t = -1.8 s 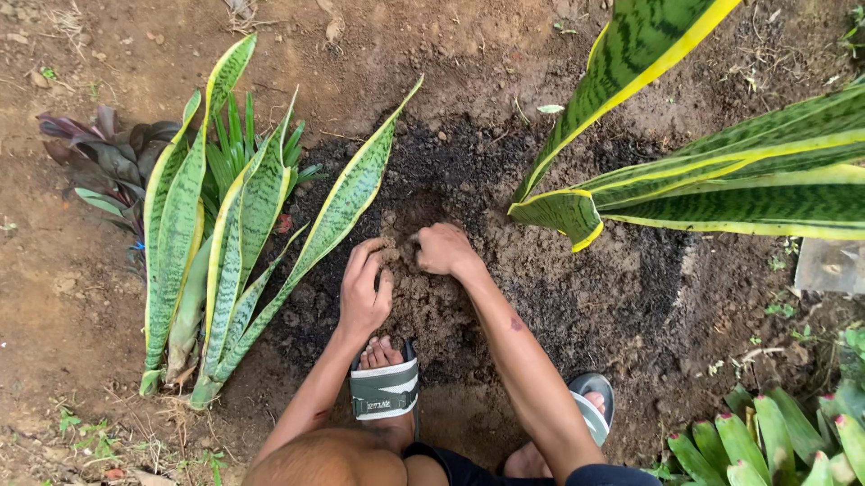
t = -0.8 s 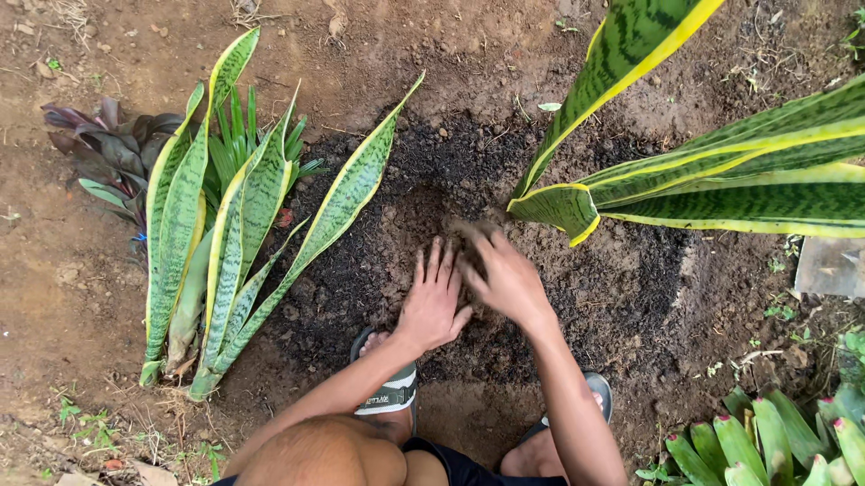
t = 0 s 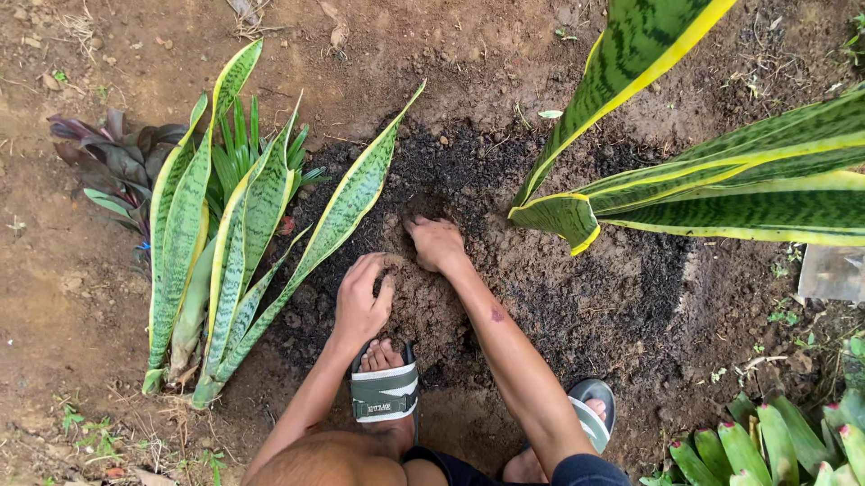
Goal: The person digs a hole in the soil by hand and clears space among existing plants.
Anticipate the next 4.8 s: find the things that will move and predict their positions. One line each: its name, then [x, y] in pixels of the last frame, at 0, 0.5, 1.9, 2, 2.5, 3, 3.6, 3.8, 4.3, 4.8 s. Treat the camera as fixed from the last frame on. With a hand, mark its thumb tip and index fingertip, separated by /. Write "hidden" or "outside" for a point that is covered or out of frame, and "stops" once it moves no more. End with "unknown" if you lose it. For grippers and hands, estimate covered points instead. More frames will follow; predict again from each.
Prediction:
left hand: [386, 278]/[394, 261] [372, 264]/[388, 249] [443, 244]/[446, 223] [443, 245]/[448, 228] [448, 260]/[443, 267] [440, 314]/[434, 301] [432, 346]/[435, 333] [423, 330]/[424, 316] [403, 312]/[405, 304] [421, 262]/[433, 243]
right hand: [425, 251]/[410, 231] [423, 264]/[427, 259] [512, 295]/[511, 280] [511, 297]/[511, 281] [513, 294]/[512, 280] [509, 299]/[512, 276] [421, 245]/[408, 219] [411, 247]/[413, 222] [412, 271]/[425, 258] [435, 314]/[437, 298]

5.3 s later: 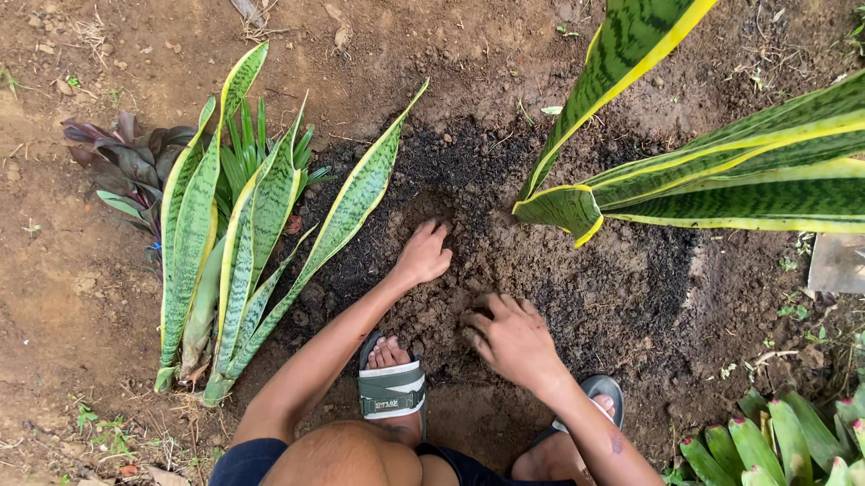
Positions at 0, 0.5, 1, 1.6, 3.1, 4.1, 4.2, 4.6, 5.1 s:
left hand: [447, 254]/[444, 230] [448, 268]/[446, 247] [451, 307]/[443, 288] [420, 263]/[423, 239] [398, 270]/[398, 260] [373, 271]/[381, 251] [384, 267]/[393, 247] [448, 212]/[439, 210] [474, 244]/[464, 233]
right hand: [471, 335]/[470, 323] [479, 290]/[479, 277] [411, 245]/[410, 223] [415, 279]/[431, 294] [414, 275]/[419, 280] [405, 267]/[406, 250] [411, 280]/[413, 264] [438, 307]/[436, 279] [485, 284]/[476, 268]

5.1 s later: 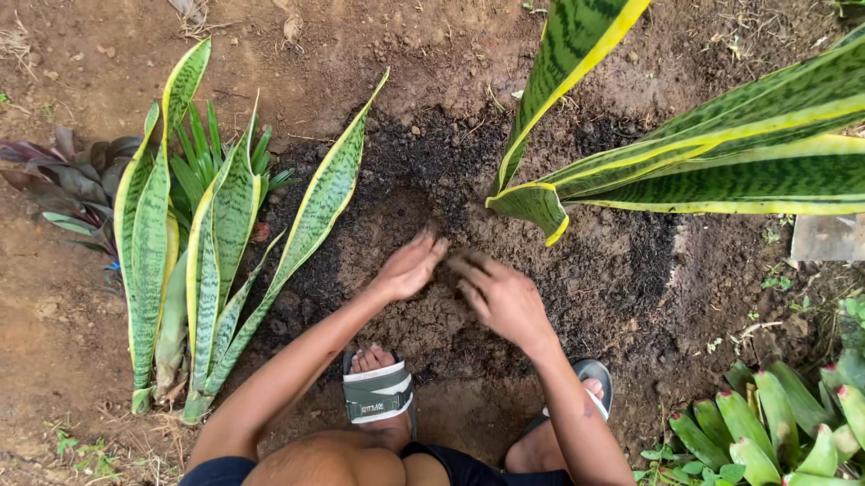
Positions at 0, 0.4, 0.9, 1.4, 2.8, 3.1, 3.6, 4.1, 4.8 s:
left hand: [448, 242]/[440, 229] [414, 235]/[434, 248] [406, 203]/[404, 183] [414, 215]/[426, 209] [425, 319]/[424, 295] [400, 276]/[406, 262] [388, 237]/[403, 201] [402, 233]/[410, 197] [428, 250]/[418, 256]
right hand: [461, 284]/[452, 267] [438, 266]/[436, 222] [462, 279]/[454, 237] [462, 279]/[456, 238] [404, 243]/[393, 205] [397, 261]/[394, 230] [408, 277]/[404, 262] [432, 302]/[419, 288] [464, 285]/[454, 272]

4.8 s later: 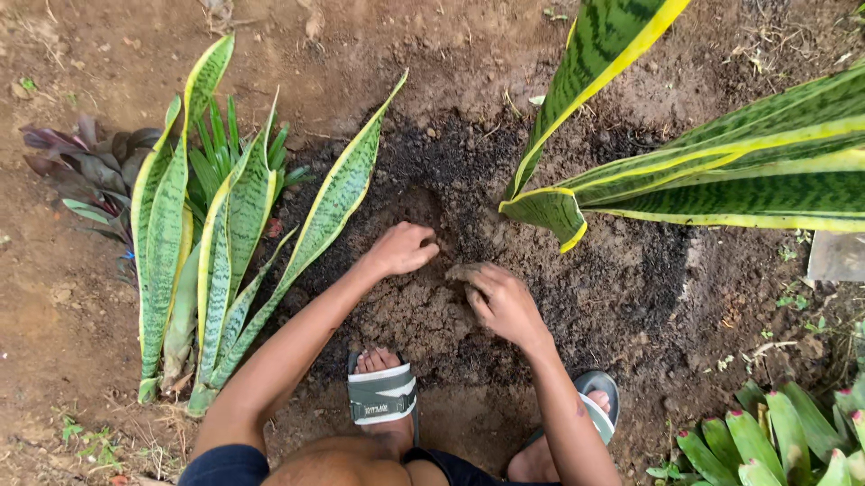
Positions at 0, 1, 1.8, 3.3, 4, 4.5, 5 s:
left hand: [438, 254]/[428, 259] [433, 244]/[434, 228] [411, 284]/[411, 274] [429, 244]/[425, 222] [427, 221]/[436, 220] [429, 240]/[434, 252] [383, 253]/[401, 232]
right hand: [474, 290]/[464, 276] [480, 289]/[469, 275] [481, 293]/[472, 281] [443, 293]/[426, 274] [454, 288]/[442, 273] [481, 271]/[482, 258] [492, 273]/[488, 261]

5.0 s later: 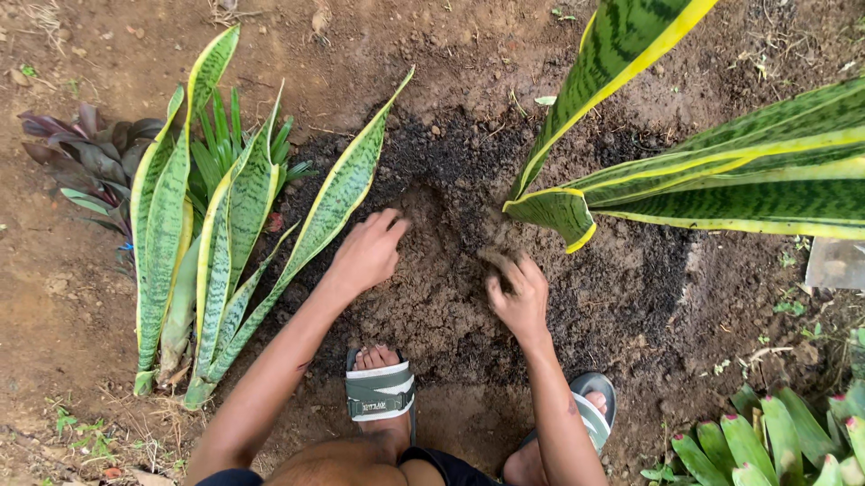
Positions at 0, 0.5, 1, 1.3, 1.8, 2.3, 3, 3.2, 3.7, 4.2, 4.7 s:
left hand: [386, 250]/[405, 229] [414, 315]/[403, 270] [402, 299]/[390, 249] [399, 263]/[394, 236] [428, 281]/[416, 259] [420, 282]/[412, 258] [418, 276]/[412, 256] [417, 280]/[410, 258] [405, 281]/[400, 258] [398, 278]/[397, 253] [396, 277]/[398, 253]
right hand: [495, 273]/[491, 261] [429, 347]/[430, 299] [461, 317]/[461, 291] [476, 283]/[457, 261] [425, 255]/[426, 219] [434, 292]/[443, 255] [435, 279]/[449, 260] [426, 253]/[420, 216] [405, 249]/[388, 219] [410, 267]/[424, 271] [406, 253]/[421, 259]

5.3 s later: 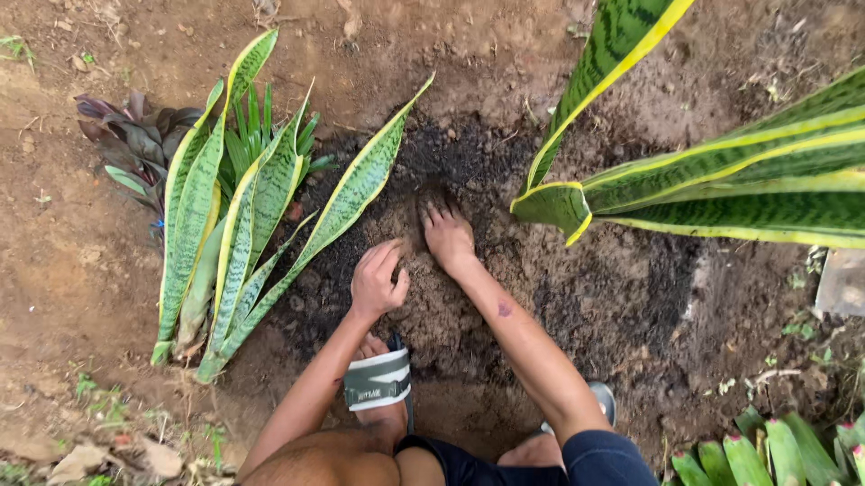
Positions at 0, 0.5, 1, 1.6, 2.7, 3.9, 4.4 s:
left hand: [404, 269]/[405, 251] [401, 264]/[406, 248] [401, 264]/[405, 249] [402, 266]/[404, 252] [403, 262]/[404, 249] [460, 270]/[453, 240] [455, 320]/[449, 285]
right hand: [430, 230]/[425, 217] [444, 266]/[436, 260] [479, 271]/[475, 264] [543, 277]/[557, 271] [561, 278]/[556, 255] [531, 270]/[530, 258] [434, 239]/[416, 224]

